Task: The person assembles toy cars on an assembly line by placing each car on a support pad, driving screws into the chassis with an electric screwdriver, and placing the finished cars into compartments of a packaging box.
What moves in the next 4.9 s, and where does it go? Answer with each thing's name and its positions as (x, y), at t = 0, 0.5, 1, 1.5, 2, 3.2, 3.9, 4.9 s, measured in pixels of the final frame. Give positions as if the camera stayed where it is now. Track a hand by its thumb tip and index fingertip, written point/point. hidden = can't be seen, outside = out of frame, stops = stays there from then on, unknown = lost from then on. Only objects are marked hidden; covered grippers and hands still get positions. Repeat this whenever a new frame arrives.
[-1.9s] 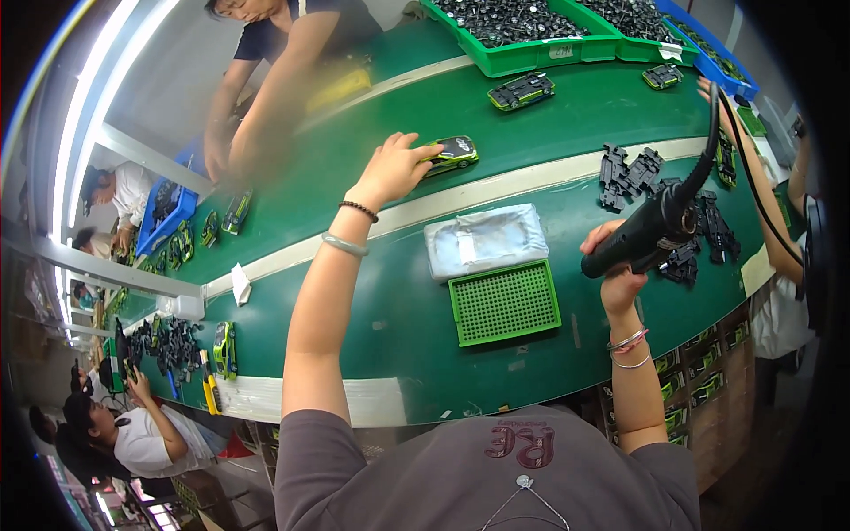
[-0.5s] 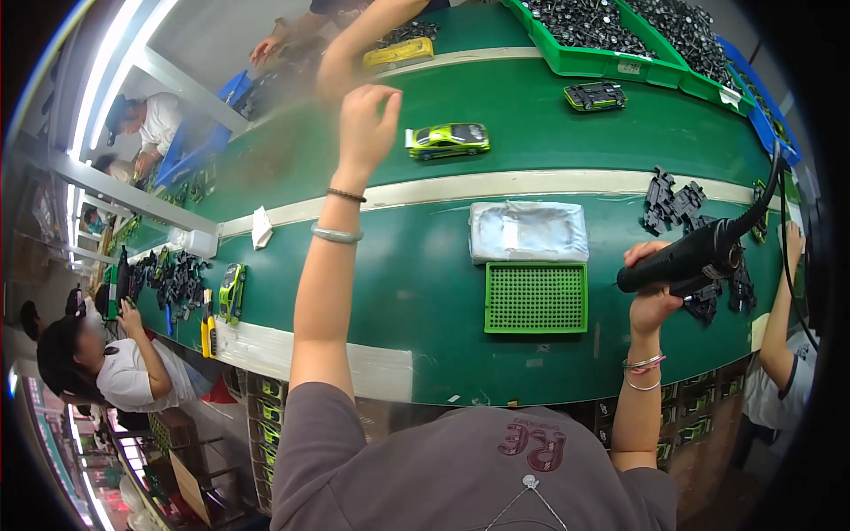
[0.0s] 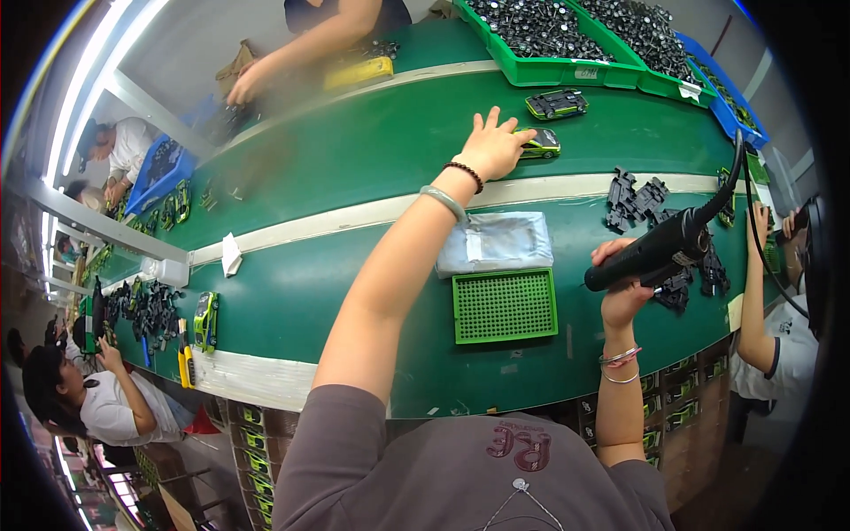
black electric screwdriver: (648, 252) (648, 252) (653, 249) (648, 250) hidden (587, 250) stops
lime green toy car: (526, 145) (406, 157) (375, 162) (343, 156) (347, 188) (413, 247) (434, 273) (440, 299)
left hand: (522, 149)/(531, 133) (345, 136)/(338, 124) (366, 179)/(365, 139) (316, 164)/(353, 149) (312, 190)/(369, 171) (373, 216)/(415, 187) (387, 226)/(447, 216) (406, 239)/(459, 231)

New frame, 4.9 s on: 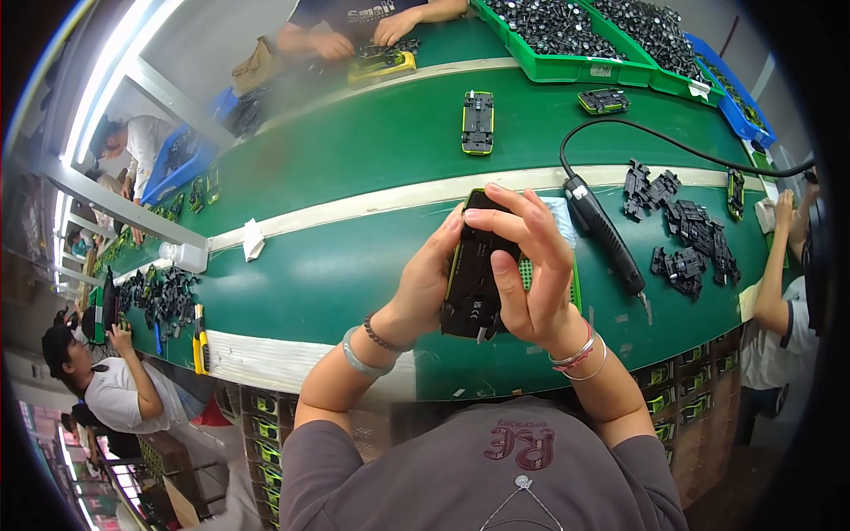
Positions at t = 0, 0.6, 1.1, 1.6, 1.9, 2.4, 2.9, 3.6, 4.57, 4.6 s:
lime green toy car: (478, 265) (416, 179) (360, 154) (424, 120) (358, 155) (314, 181) (396, 140) (227, 426) hidden hidden
left hand: (443, 212)/(492, 206) (423, 194)/(419, 163) (367, 130)/(357, 111) (424, 121)/(420, 99) (328, 138)/(315, 118) (294, 159)/(282, 165) (388, 154)/(391, 130) (226, 434)/(220, 424) (236, 337)/(227, 328) (254, 300)/(246, 289)
right hand: (500, 255)/(526, 197) (570, 245)/(582, 193) (656, 262)/(671, 230) (658, 257)/(675, 227) (668, 262)/(684, 229) (670, 260)/(685, 230) (688, 272)/(703, 243) (638, 234)/(639, 211) (610, 248)/(626, 215) (607, 251)/(623, 217)

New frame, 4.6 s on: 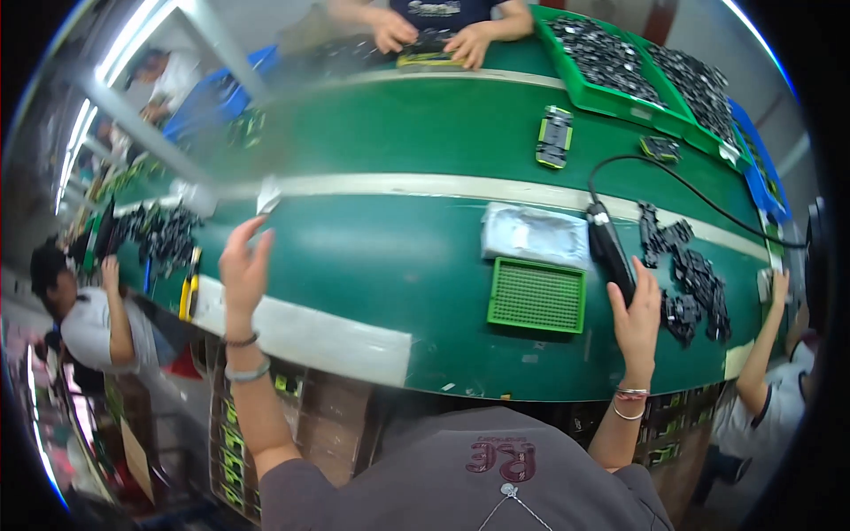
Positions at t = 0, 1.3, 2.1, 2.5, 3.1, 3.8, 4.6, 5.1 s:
black electric screwdriver: (612, 252) (626, 228) (680, 301) (678, 282) (667, 271) (679, 196) (635, 171) (675, 280)
lime green toy car: (554, 137) (539, 213) (546, 231) stops
left hand: (264, 245)/(258, 233) (515, 230)/(537, 204) (526, 248)/(546, 227) stops
right hand: (618, 287)/(641, 260) (615, 261)/(637, 247) (674, 347)/(646, 270) (681, 341)/(628, 267) (662, 321)/(613, 265) (691, 254)/(621, 192) (649, 193)/(589, 192) (682, 333)/(623, 267)

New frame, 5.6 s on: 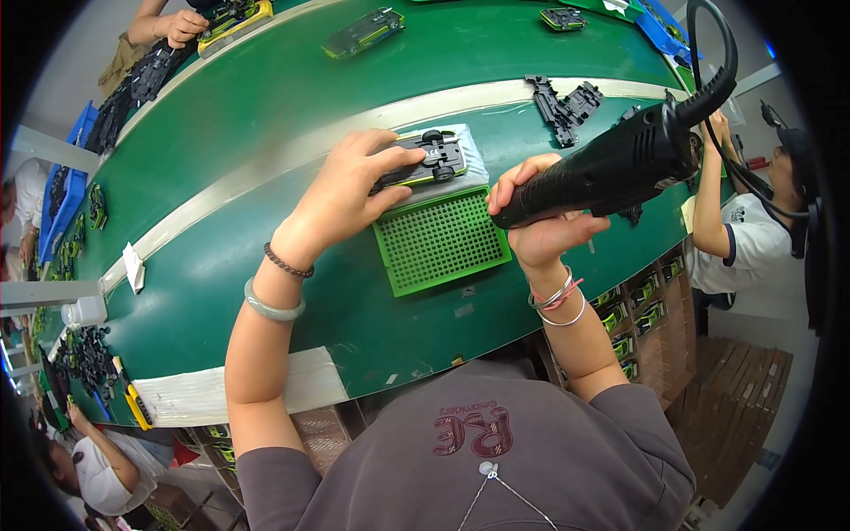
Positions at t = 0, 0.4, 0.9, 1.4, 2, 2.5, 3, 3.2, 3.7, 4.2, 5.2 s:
black electric screwdriver: (602, 171) (625, 155) (393, 33) (330, 50) (506, 18) (603, 143) (603, 145) (602, 148) (595, 133) (593, 116) (597, 144)
lime green toy car: (417, 161) (399, 163) (402, 167) (405, 165) (390, 153) (181, 166) (324, 80) (339, 75) (126, 263) (271, 475) hidden
left hand: (400, 190)/(420, 154) (357, 209)/(350, 134) (364, 206)/(365, 142) (362, 208)/(355, 157) (346, 184)/(346, 132) (192, 172)/(190, 149) (327, 76)/(325, 64) (322, 94)/(321, 77) (136, 276)/(118, 267) (264, 471)/(266, 479) (222, 157)/(209, 155)
right hand: (620, 232)/(520, 173) (660, 229)/(536, 142) (431, 92)/(332, 106) (352, 82)/(320, 127) (558, 93)/(394, 73) (628, 189)/(556, 149) (624, 194)/(557, 151) (623, 196)/(555, 152) (616, 167)/(556, 134) (621, 143)/(556, 112) (619, 192)/(554, 153)

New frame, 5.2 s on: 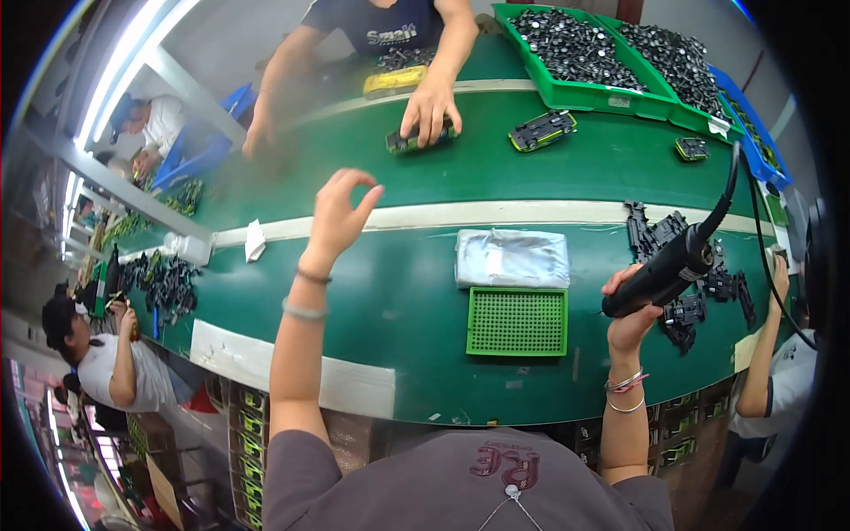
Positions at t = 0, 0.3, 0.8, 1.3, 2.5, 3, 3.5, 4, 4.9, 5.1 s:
black electric screwdriver: (659, 273) (656, 274) (665, 265) (670, 266) (644, 288) (665, 277) (638, 197) (605, 178) (649, 287) (643, 285)
lime green toy car: (421, 135) (429, 140) (466, 149) (517, 254) stops
left hand: (372, 195)/(362, 189) (415, 151)/(406, 136) (455, 171)/(457, 147) (497, 277)/(523, 255) (506, 271)/(533, 255) (497, 273)/(526, 252) stops
right hand: (662, 317)/(626, 275) (659, 315)/(622, 277) (663, 311)/(622, 272) (670, 312)/(625, 273) (644, 344)/(580, 285) (673, 340)/(598, 269) (655, 251)/(579, 204) (621, 203)/(557, 208) (661, 343)/(589, 283) (649, 341)/(582, 283)

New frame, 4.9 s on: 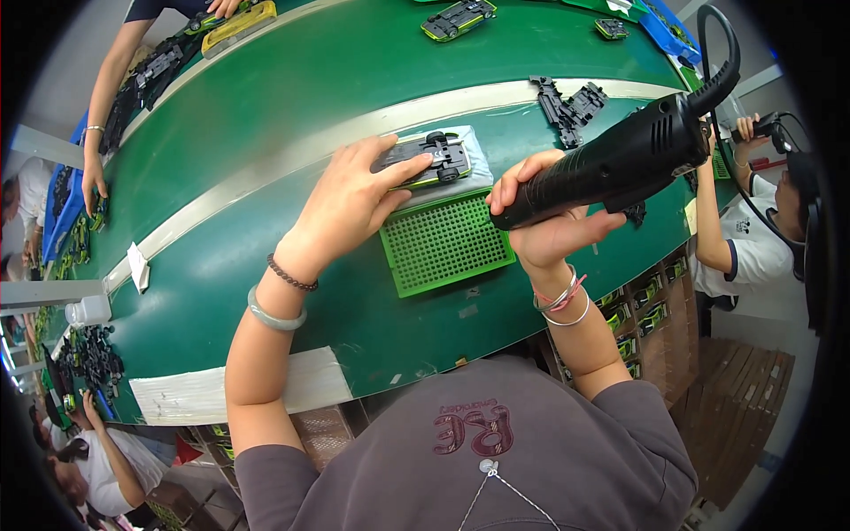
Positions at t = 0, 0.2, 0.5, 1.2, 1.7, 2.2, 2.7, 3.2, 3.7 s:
black electric screwdriver: (604, 165) (596, 163) (588, 161) (412, 38) (341, 61) (425, 38) (617, 146) (601, 146) (600, 145)
lime green toy car: (422, 162) (423, 163) (423, 161) (403, 171) (406, 168) (392, 162) (181, 166) (319, 93) (248, 127)
left hand: (400, 191)/(429, 157) (400, 193)/(428, 158) (400, 193)/(429, 156) (369, 206)/(365, 149) (368, 208)/(363, 154) (363, 196)/(356, 142) (191, 179)/(189, 151) (312, 84)/(304, 81) (241, 140)/(247, 118)
right hand: (637, 228)/(524, 174) (624, 228)/(515, 176) (603, 227)/(503, 175) (476, 90)/(345, 107) (368, 89)/(323, 133) (510, 74)/(368, 86) (647, 197)/(567, 153) (625, 195)/(551, 156) (623, 196)/(554, 151)

